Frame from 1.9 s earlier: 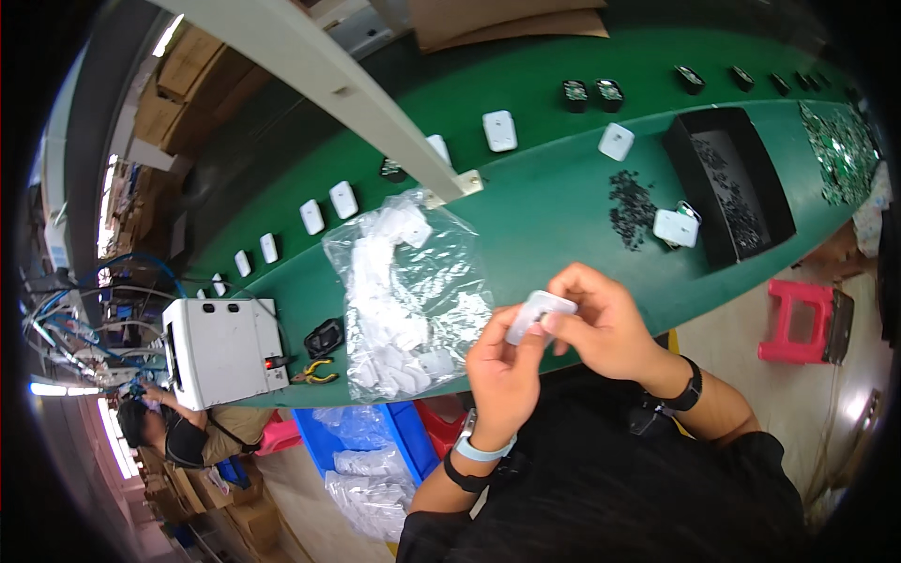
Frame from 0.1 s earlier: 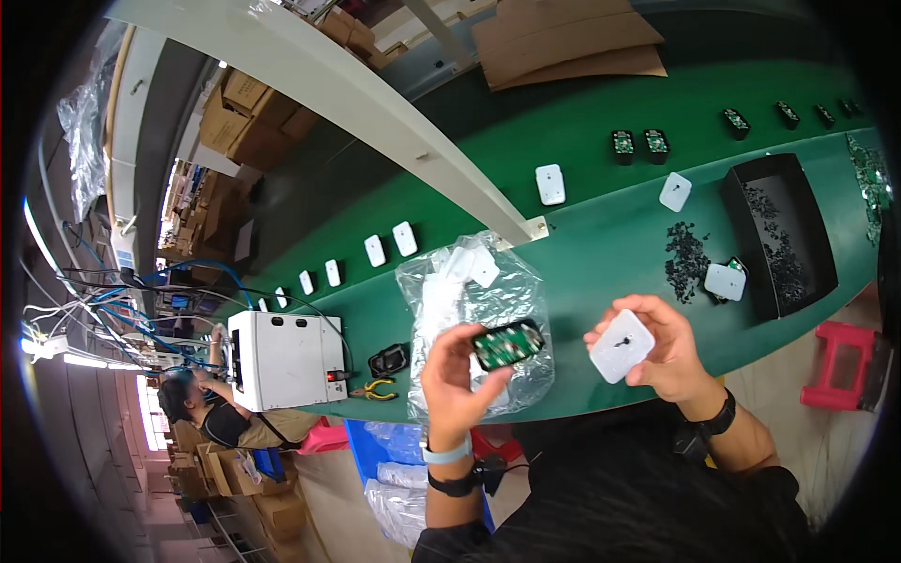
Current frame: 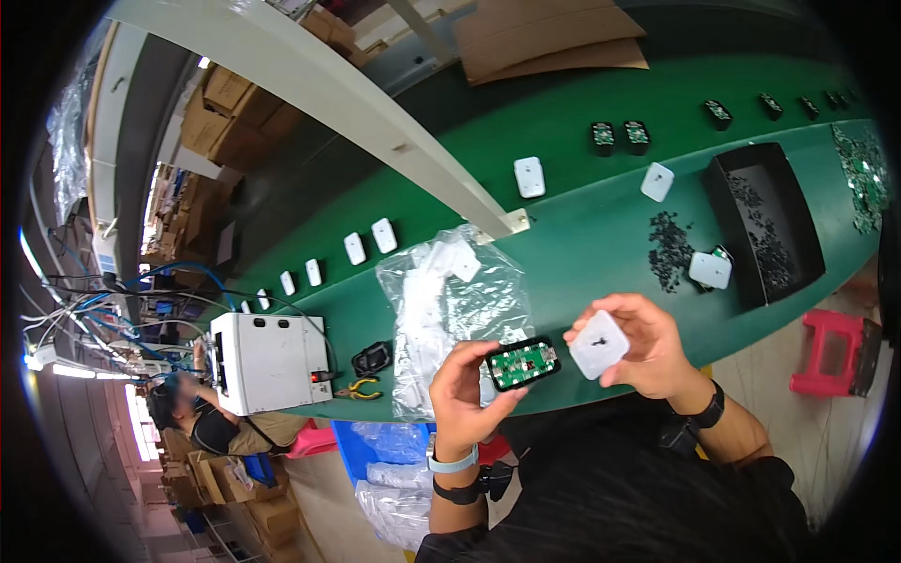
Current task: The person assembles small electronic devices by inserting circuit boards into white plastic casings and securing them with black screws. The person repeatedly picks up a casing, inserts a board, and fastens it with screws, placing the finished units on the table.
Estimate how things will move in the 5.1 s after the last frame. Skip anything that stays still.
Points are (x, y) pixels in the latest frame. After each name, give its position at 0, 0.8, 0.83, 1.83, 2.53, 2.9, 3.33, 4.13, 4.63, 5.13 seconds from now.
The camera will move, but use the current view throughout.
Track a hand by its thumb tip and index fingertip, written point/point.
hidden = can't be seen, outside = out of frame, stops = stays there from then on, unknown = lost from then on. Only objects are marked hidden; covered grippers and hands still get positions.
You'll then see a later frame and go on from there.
white plastic cover: (598, 345) (587, 379) (587, 379) (533, 285) (519, 188) stops
black casing with circuit board: (522, 363) (564, 378) (564, 378) (537, 288) hidden hidden hidden hidden hidden hidden
white plastic cover: hidden hidden hidden hidden hidden (465, 295) (510, 349) (566, 346) (576, 337) (567, 353)
small black insert: hidden hidden hidden hidden hidden hidden hidden (587, 339) (578, 343) (568, 350)
left hand: (520, 386)/(492, 339) (568, 397)/(556, 352) (567, 397)/(556, 352) (547, 320)/(533, 299) (488, 275)/(471, 260) (475, 293)/(472, 292) (505, 360)/(496, 330) (560, 359)/(550, 330) (582, 365)/(566, 332) (566, 366)/(549, 327)
right hand: (601, 388)/(593, 304) (579, 404)/(578, 349) (579, 405)/(578, 351) (567, 306)/(574, 283) (626, 232)/(631, 220) (671, 249)/(673, 246) (657, 239)/(661, 238) (593, 338)/(597, 332) (588, 345)/(591, 338) (578, 349)/(568, 320)

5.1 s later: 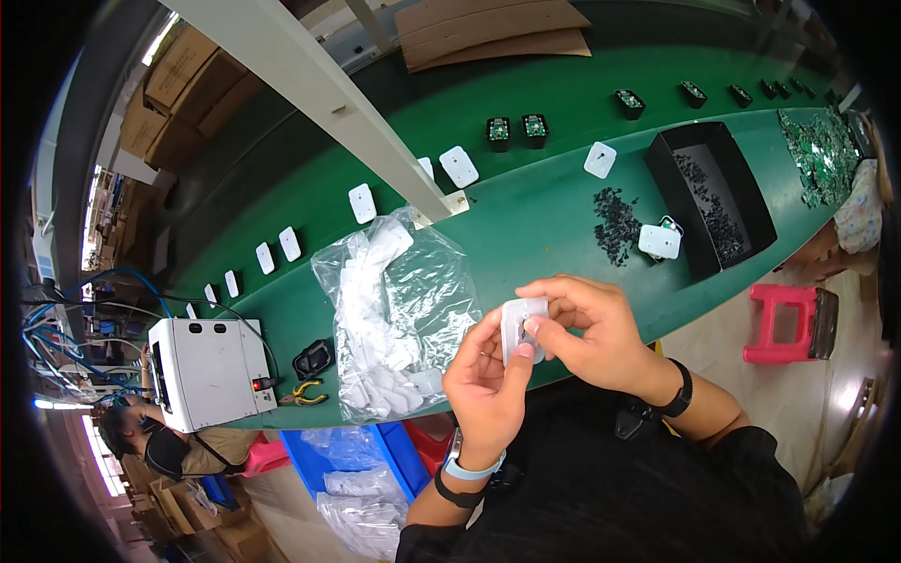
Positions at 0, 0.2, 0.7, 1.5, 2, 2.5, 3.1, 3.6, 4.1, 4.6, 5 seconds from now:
white plastic cover: (522, 329) (525, 332) (525, 326) (548, 308) (697, 220) (685, 248) (579, 325) (565, 343) (546, 343) (530, 326) (539, 145)
black casing with circuit board: (498, 132) (498, 132) (498, 132) (498, 132) (481, 135) (521, 184) (543, 345) (563, 344) (541, 323) (528, 310) hidden
small black insert: (524, 327) (522, 332) (525, 326) (546, 309) (676, 229) (667, 253) (575, 324) hidden hidden hidden hidden
left hand: (523, 344)/(500, 304) (525, 347)/(500, 308) (517, 336)/(500, 308) (534, 317)/(526, 278) (489, 153)/(471, 140) (522, 210)/(496, 180) (529, 372)/(510, 320) (543, 374)/(531, 322) (516, 342)/(502, 298) (521, 332)/(518, 305) (440, 274)/(421, 252)
right hand: (534, 325)/(520, 294) (535, 327)/(525, 299) (534, 325)/(527, 302) (545, 335)/(543, 277) (702, 255)/(655, 185) (683, 291)/(659, 210) (570, 378)/(569, 290) (559, 387)/(561, 318) (551, 350)/(544, 300) (533, 345)/(527, 302) (546, 152)/(546, 129)

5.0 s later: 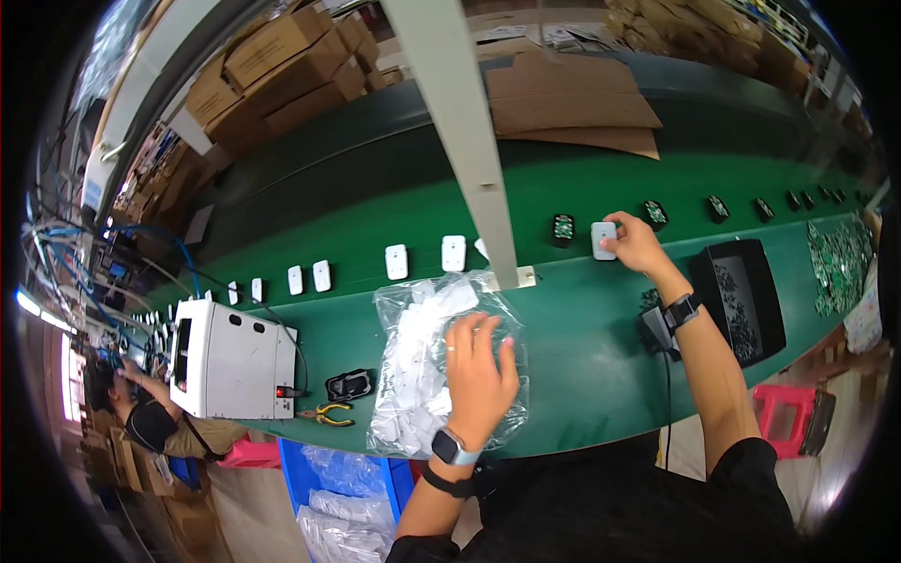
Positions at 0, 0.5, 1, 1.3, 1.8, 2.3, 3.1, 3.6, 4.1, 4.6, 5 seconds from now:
white plastic cover: hidden hidden hidden hidden hidden hidden hidden (489, 373) (529, 405) (548, 399) (563, 399)
clear bag of white covers: (439, 363) (439, 363) (439, 363) (439, 363) (447, 365) (437, 369) (446, 373) (456, 372) stops
small black insert: hidden hidden hidden hidden hidden hidden hidden hidden hidden (616, 381) (574, 398)
left hand: (505, 340)/(494, 319) (481, 242)/(479, 232) (484, 244)/(490, 226) (467, 239)/(472, 219) (472, 368)/(467, 343) (459, 335)/(422, 303) (475, 388)/(461, 354) (488, 381)/(492, 361) (537, 407)/(529, 385) (548, 405)/(545, 380) (561, 416)/(555, 380)
right hand: (603, 244)/(607, 223) (602, 237)/(604, 215) (595, 239)/(595, 217) (621, 219)/(624, 200) (650, 331)/(649, 311) (653, 355)/(657, 341) (663, 357)/(668, 346) (642, 339)/(644, 333) (650, 354)/(651, 352) (622, 381)/(628, 376) (585, 404)/(591, 398)

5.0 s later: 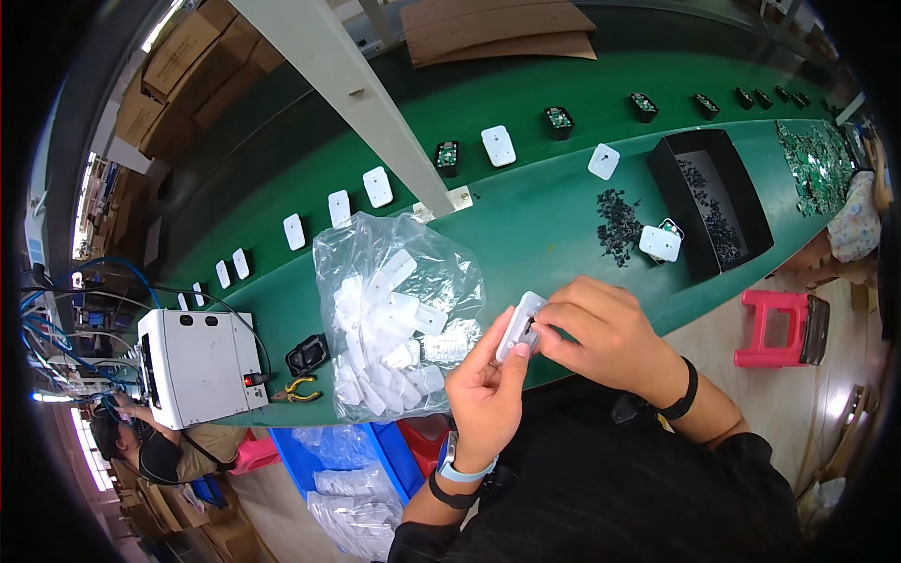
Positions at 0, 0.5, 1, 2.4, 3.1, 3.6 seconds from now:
white plastic cover: (520, 327) (524, 330) (567, 317) (603, 322) (583, 346) (559, 356)
black casing with circuit board: (448, 158) (448, 158) (448, 158) (325, 226) (554, 365) (564, 355)
small black insert: (529, 324) (529, 330) (568, 317) (600, 318) (580, 344) hidden
left hand: (522, 346)/(506, 306) (522, 341)/(519, 311) (554, 321)/(566, 306) (342, 238)/(317, 206) (541, 387)/(528, 331) (549, 384)/(535, 330)
right hand: (545, 329)/(550, 320) (541, 326)/(542, 305) (568, 357)/(550, 293) (601, 365)/(582, 291) (572, 389)/(565, 311) (562, 390)/(554, 328)

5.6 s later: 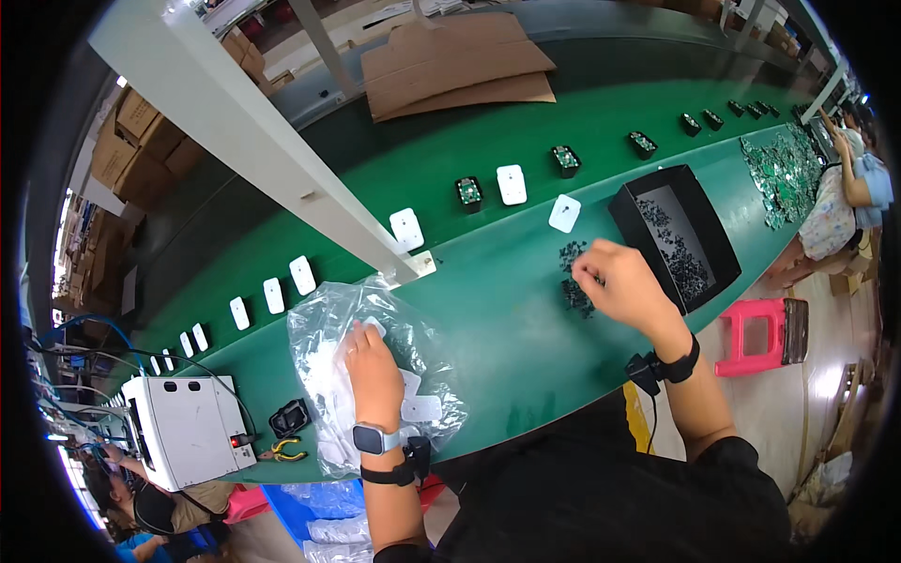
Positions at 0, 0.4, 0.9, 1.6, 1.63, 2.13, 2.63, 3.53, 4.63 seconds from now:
white plastic cover: (373, 328) (403, 347) (465, 397) (485, 393) (483, 391) (496, 389) (499, 392) (497, 395) (469, 408)
small black insert: hidden hidden hidden hidden hidden (525, 384) (510, 393) (504, 395) (475, 409)
left hand: (379, 361)/(369, 332) (403, 359)/(400, 342) (464, 391)/(466, 373) (486, 395)/(484, 369) (484, 394)/(482, 368) (502, 399)/(489, 363) (510, 406)/(500, 373) (496, 405)/(494, 382) (476, 405)/(474, 392)
right hand: (578, 265)/(580, 263) (577, 313)/(579, 311) (588, 304)/(589, 301) (581, 304)/(586, 303) (582, 304)/(588, 303) (536, 383)/(544, 373) (524, 398)/(532, 386) (516, 401)/(509, 387) (485, 421)/(477, 399)

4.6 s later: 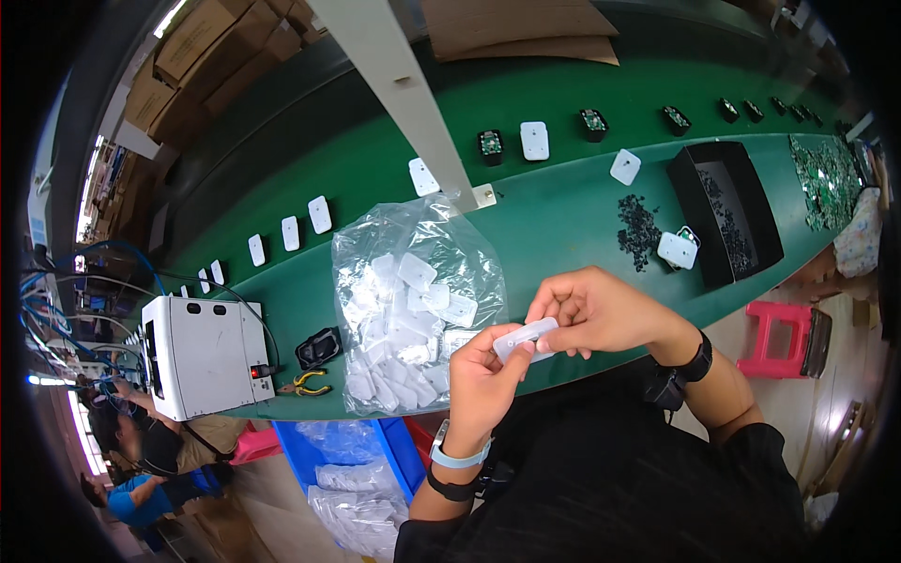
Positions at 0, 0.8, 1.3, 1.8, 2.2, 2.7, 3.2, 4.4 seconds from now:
white plastic cover: (525, 341) (474, 346) (522, 317) (525, 319) (505, 324) (529, 328) (533, 347) (543, 343)
black casing with circuit board: (490, 145) (547, 235) (578, 291) (573, 348) (550, 361) (556, 348) (557, 358) (556, 345)
small black insert: (534, 339) (478, 344) (526, 313) (528, 314) (507, 321) (533, 324) (535, 344) hidden
left hand: (531, 340)/(529, 327) (468, 349)/(473, 336) (516, 321)/(526, 304) (499, 320)/(525, 305) (476, 330)/(502, 310) (504, 332)/(527, 307) (512, 356)/(536, 327) (548, 371)/(540, 330)
right hand: (544, 353)/(536, 330) (487, 143)/(487, 132) (606, 298)/(594, 238) (598, 326)/(591, 286) (580, 338)/(558, 291) (589, 326)/(566, 284) (593, 334)/(564, 293) (563, 355)/(555, 319)

